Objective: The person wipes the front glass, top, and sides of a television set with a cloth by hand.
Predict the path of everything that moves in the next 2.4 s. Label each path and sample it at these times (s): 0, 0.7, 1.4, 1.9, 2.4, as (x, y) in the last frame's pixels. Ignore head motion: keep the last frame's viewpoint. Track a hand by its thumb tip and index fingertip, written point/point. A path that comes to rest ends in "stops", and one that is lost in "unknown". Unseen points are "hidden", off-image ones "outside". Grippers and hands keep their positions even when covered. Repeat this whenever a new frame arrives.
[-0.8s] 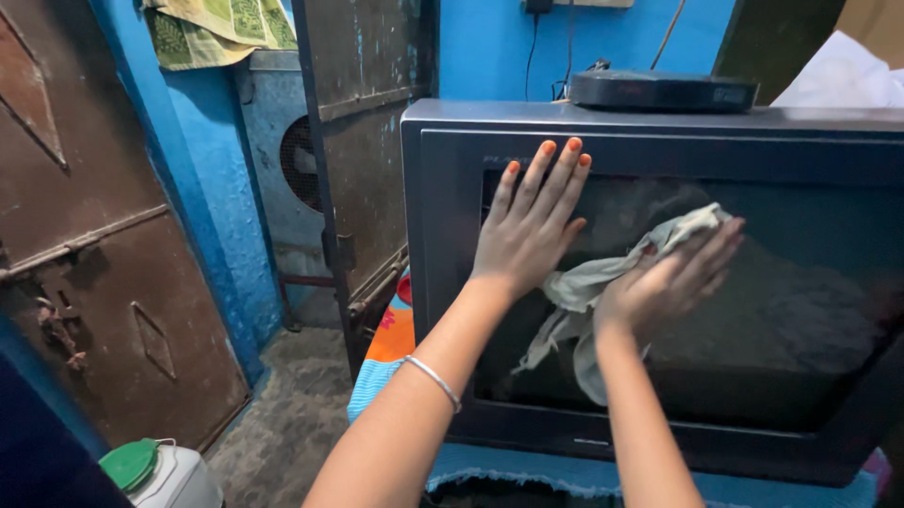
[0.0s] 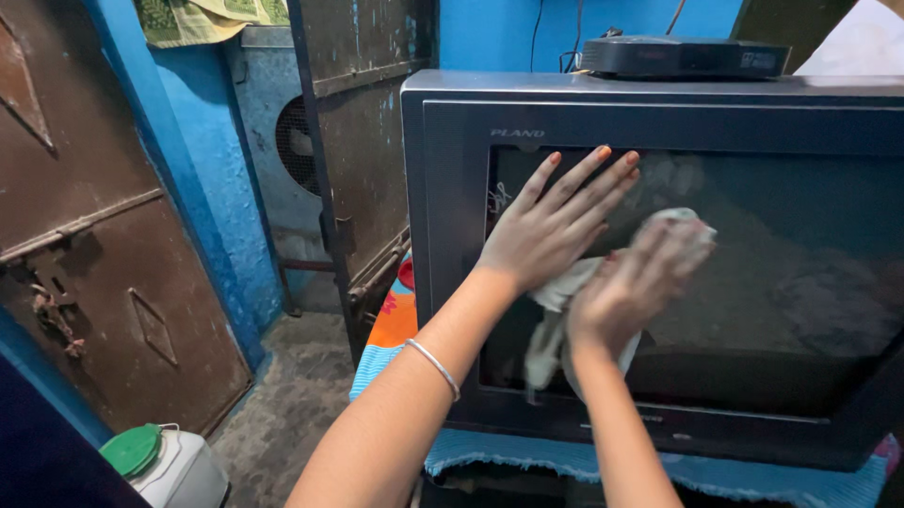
pale grey cleaning cloth: (600, 286) (590, 277) (605, 277) (615, 280) (783, 275)
left hand: (608, 224)/(640, 172) (598, 225)/(632, 174) (550, 210)/(549, 143) (643, 196)/(670, 133) (669, 196)/(711, 137)
right hand: (627, 250)/(674, 217) (609, 238)/(651, 203) (641, 234)/(637, 192) (663, 211)/(680, 178) (858, 217)/(863, 194)

